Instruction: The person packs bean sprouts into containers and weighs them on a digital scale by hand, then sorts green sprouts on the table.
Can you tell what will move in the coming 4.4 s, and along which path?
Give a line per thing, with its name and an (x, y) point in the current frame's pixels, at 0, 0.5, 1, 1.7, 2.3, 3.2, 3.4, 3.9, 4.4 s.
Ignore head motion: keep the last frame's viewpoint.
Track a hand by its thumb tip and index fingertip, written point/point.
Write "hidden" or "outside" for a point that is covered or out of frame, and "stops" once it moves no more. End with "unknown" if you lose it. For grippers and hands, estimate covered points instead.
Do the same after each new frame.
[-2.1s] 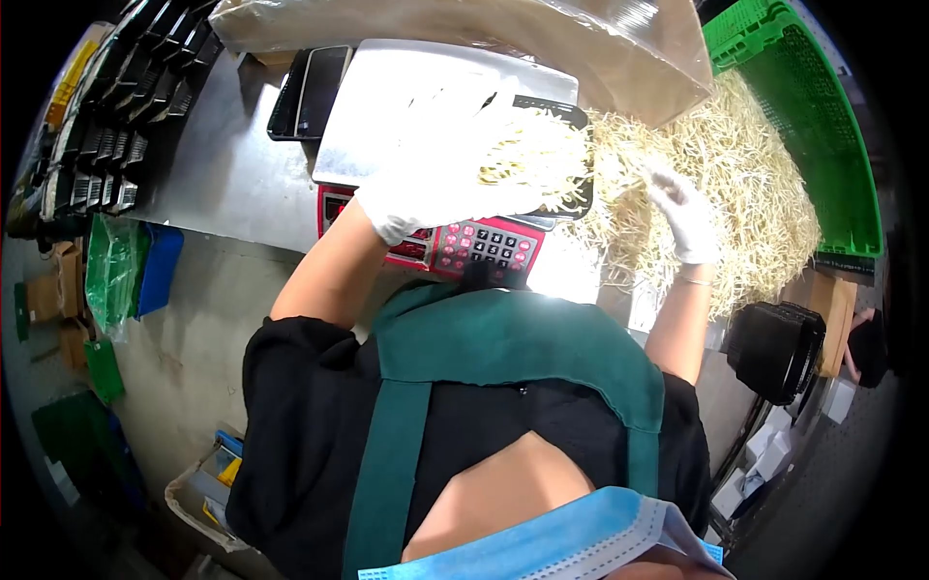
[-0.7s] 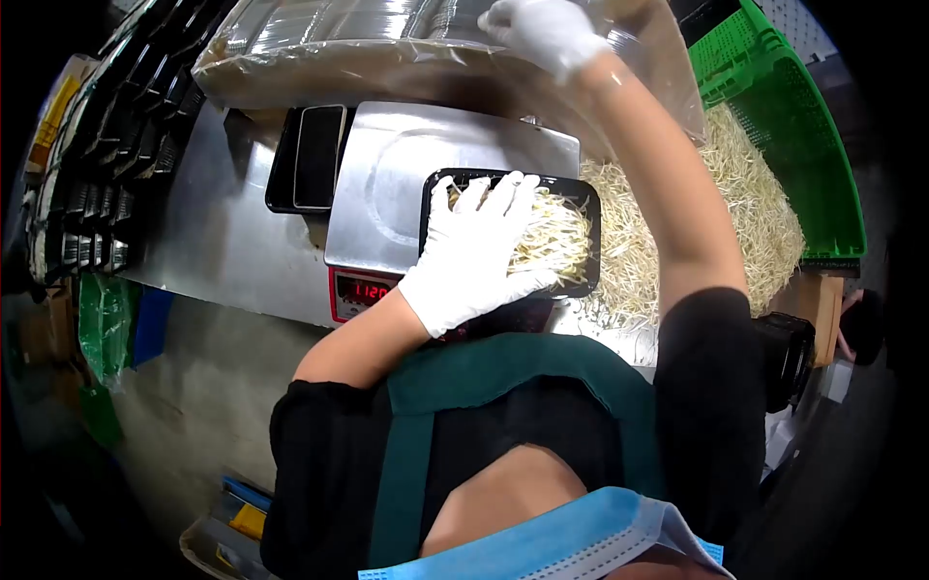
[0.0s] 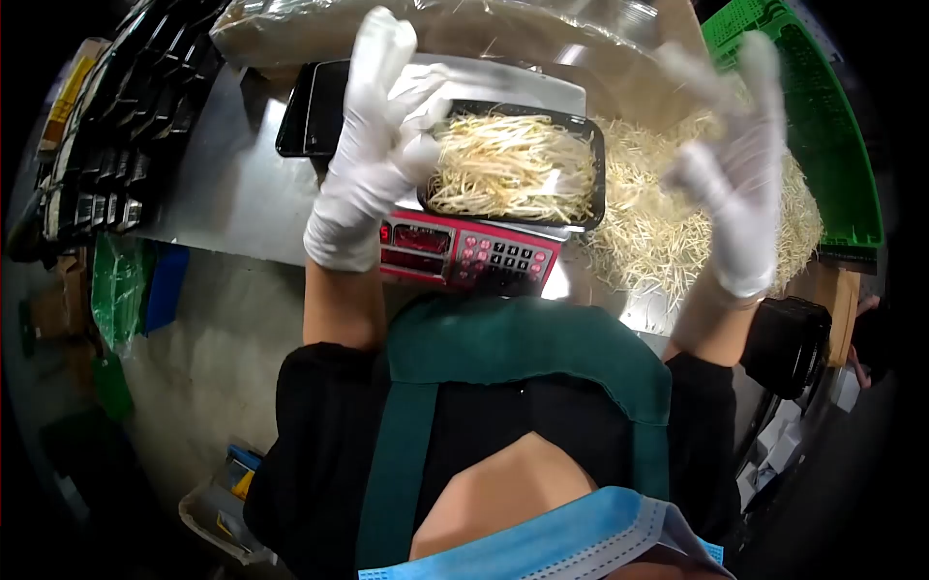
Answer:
black plastic tray: (514, 165) (515, 164) (506, 151) (511, 159) (496, 168) (201, 189) (165, 174) (150, 167) (164, 166)
clear plastic lid: (588, 123) (515, 158) (507, 147) (512, 154) (496, 162) (199, 186) (163, 172) (147, 167) hidden
left hand: (473, 201)/(415, 29) (460, 104)/(456, 92) (450, 95)/(439, 70) (466, 111)/(469, 66) (500, 204)/(509, 197) (205, 205)/(217, 201) (163, 183)/(176, 187) (156, 175)/(157, 184) (266, 158)/(271, 139)
right hand: (695, 131)/(729, 38) (584, 121)/(584, 106) (549, 126)/(576, 88) (482, 104)/(512, 68) (479, 98)/(496, 69) (513, 223)/(503, 210) (495, 208)/(492, 193) (488, 199)/(482, 194) (794, 361)/(809, 374)

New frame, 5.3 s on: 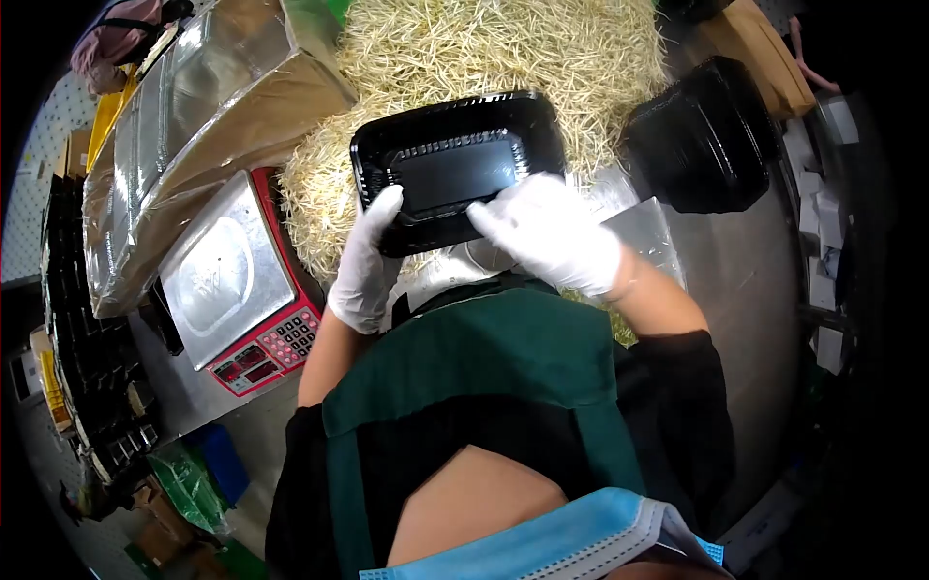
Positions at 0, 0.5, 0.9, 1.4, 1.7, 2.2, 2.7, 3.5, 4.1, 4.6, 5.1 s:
black plastic tray: (457, 171) (340, 188) (331, 192) (393, 174) (414, 169) (220, 258) stops
handful of bean sprouts: hidden hidden (537, 137) (539, 72) (402, 177) (220, 256) stops
handful of bean sprouts: hidden hidden hidden hidden hidden hidden hidden hidden hidden (481, 127) (490, 159)
left hand: (384, 188)/(406, 166) (278, 235)/(292, 214) (268, 239)/(280, 218) (341, 189)/(341, 163) (363, 191)/(362, 165) (193, 310)/(199, 294) (220, 253)/(192, 240) (485, 154)/(479, 117) (394, 215)/(390, 192) (495, 148)/(458, 92) (490, 167)/(472, 110)
right hand: (498, 227)/(477, 211) (577, 97)/(550, 70) (535, 173)/(524, 108) (540, 82)/(525, 52) (457, 152)/(426, 92) (462, 152)/(462, 131) (496, 72)/(501, 46) (445, 30)/outside (478, 14)/(451, 3) (492, 138)/(484, 98) (489, 175)/(483, 116)

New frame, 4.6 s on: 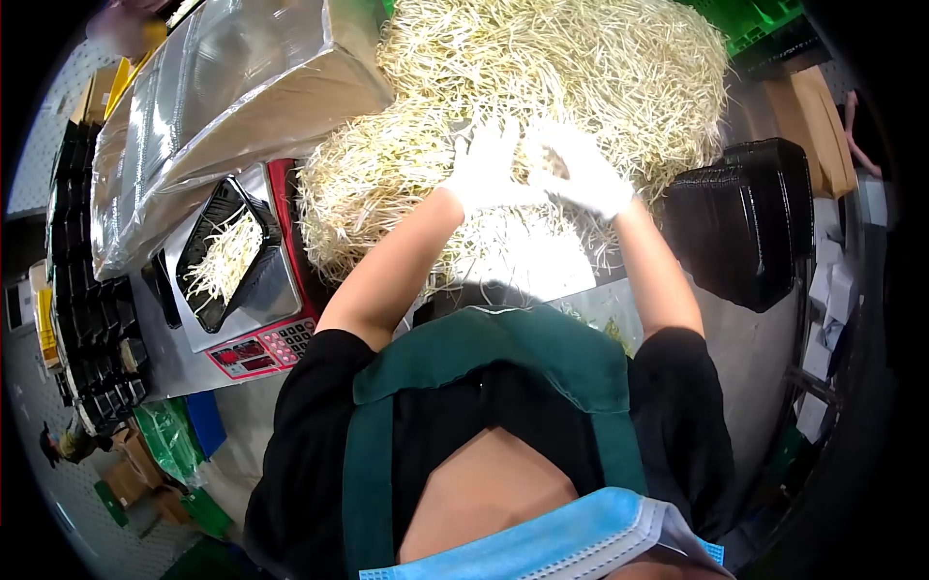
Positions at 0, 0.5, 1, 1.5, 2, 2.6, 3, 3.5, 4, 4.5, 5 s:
black plastic tray: (226, 252) (226, 252) (226, 252) (226, 252) (226, 252) (226, 252) (226, 252) (226, 252) (226, 252) (228, 243) (267, 269)
handful of bean sprouts: (523, 162) (524, 199) (551, 142) (550, 196) (522, 190) (555, 165) (586, 166) (552, 188) (512, 223) (517, 177) (232, 300)
left hand: (532, 188)/(504, 116) (523, 206)/(516, 139) (569, 107)/(547, 96) (523, 150)/(536, 148) (504, 240)/(515, 207) (531, 169)/(543, 138) (516, 154)/(518, 124) (499, 244)/(509, 209) (364, 290)/(356, 260) (200, 283)/(182, 258) (212, 285)/(220, 254)
right hand: (532, 180)/(532, 132) (521, 219)/(528, 155) (548, 129)/(570, 110) (591, 194)/(618, 177) (533, 162)/(541, 126) (581, 195)/(584, 136) (605, 199)/(619, 147) (557, 206)/(575, 141) (499, 254)/(532, 172) (523, 220)/(528, 121) (252, 298)/(203, 272)

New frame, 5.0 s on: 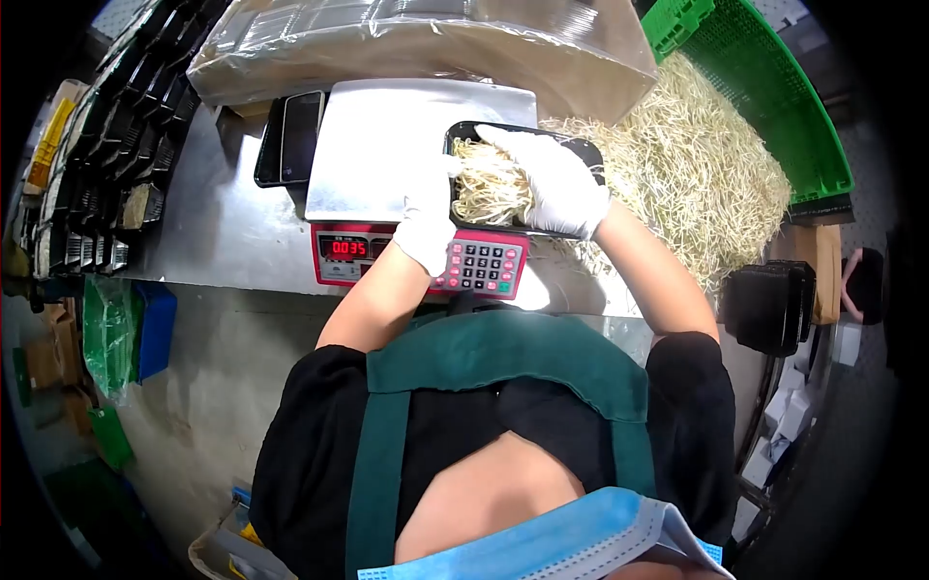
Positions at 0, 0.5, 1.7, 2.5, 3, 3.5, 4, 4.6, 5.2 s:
black plastic tray: (523, 178) (511, 178) (524, 180) (508, 165) (497, 169) (503, 168) (523, 161) (508, 162) (512, 165)
handful of bean sprouts: (496, 178) (528, 182) (524, 183) (521, 168) (512, 168) (520, 169) (535, 164) hidden hidden
handful of bean sprouts: hidden hidden hidden (560, 162) (556, 154) (568, 160) (641, 115) (529, 153) (519, 162)
left hand: (456, 151)/(461, 133) (525, 186)/(523, 135) (468, 155)/(450, 88) (505, 189)/(491, 132) (495, 191)/(483, 130) (505, 191)/(491, 130) (521, 163)/(506, 93) (531, 169)/(509, 97) (441, 175)/(424, 123)
right hand: (517, 191)/(490, 130) (552, 208)/(546, 150) (596, 157)/(590, 146) (548, 180)/(573, 119) (560, 182)/(565, 128) (568, 185)/(579, 128) (637, 142)/(640, 73) (529, 193)/(511, 129) (607, 204)/(602, 114)

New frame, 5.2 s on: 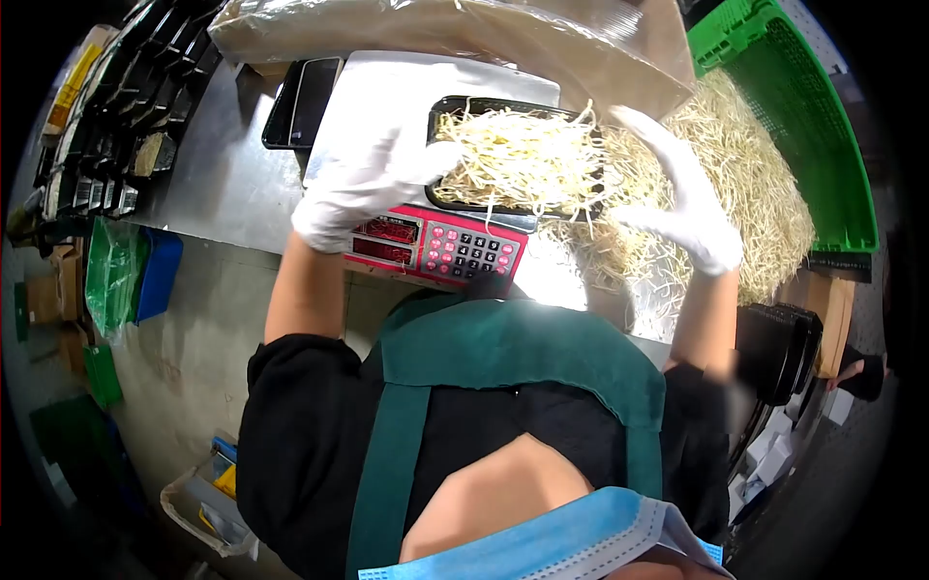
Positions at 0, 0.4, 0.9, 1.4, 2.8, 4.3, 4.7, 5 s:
black plastic tray: (515, 158) (510, 165) (535, 154) (517, 155) (514, 153) (515, 148) (511, 148) (500, 148)
handful of bean sprouts: (523, 157) (520, 159) (548, 157) (547, 159) (540, 155) (528, 152) stops
left hand: (436, 160)/(428, 103) (490, 155)/(501, 110) (541, 180)/(540, 111) (535, 184)/(530, 105) (531, 186)/(530, 102) (528, 210)/(502, 99) (529, 175)/(524, 122) (529, 179)/(516, 109)
right hand: (612, 216)/(623, 117) (524, 199)/(524, 114) (560, 196)/(548, 113) (630, 172)/(623, 152) (589, 183)/(570, 145) (564, 187)/(592, 114) (502, 136)/(513, 113) (484, 40)/(489, 25)

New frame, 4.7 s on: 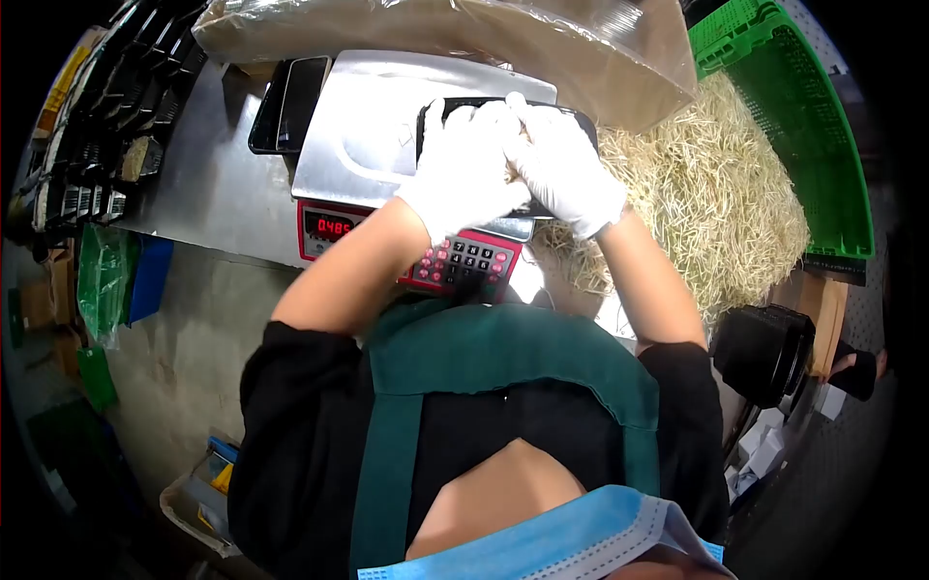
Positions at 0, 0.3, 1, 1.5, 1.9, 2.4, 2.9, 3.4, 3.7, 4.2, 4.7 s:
black plastic tray: (507, 158) (496, 159) (496, 157) (473, 183) (498, 165) (466, 138) (472, 139) (463, 136) (475, 181) (438, 185) (132, 178)
clear plastic lid: hidden hidden (608, 24) (474, 180) (499, 159) (467, 133) (473, 134) (466, 129) (479, 175) (447, 177) (128, 177)
handful of bean sprouts: (523, 164) (521, 160) (521, 160) (474, 186) (498, 165) (463, 138) (472, 145) (447, 141) (475, 182) (439, 184) (130, 177)
left hand: (525, 185)/(521, 129) (526, 192)/(513, 117) (529, 209)/(510, 99) (407, 168)/(425, 141) (448, 107)/(440, 95) (419, 76)/(412, 45) (436, 86)/(439, 49) (460, 198)/(486, 219) (462, 204)/(483, 217) (406, 209)/(413, 210) (124, 193)/(132, 189)
right hand: (498, 147)/(509, 120) (482, 46)/(486, 28) outside (589, 186)/(596, 118) (573, 123)/(564, 117) (502, 111)/(524, 69) (467, 87)/(486, 63) (425, 71)/(453, 69) (442, 76)/(472, 49) (452, 101)/(471, 69) (605, 231)/(612, 212)

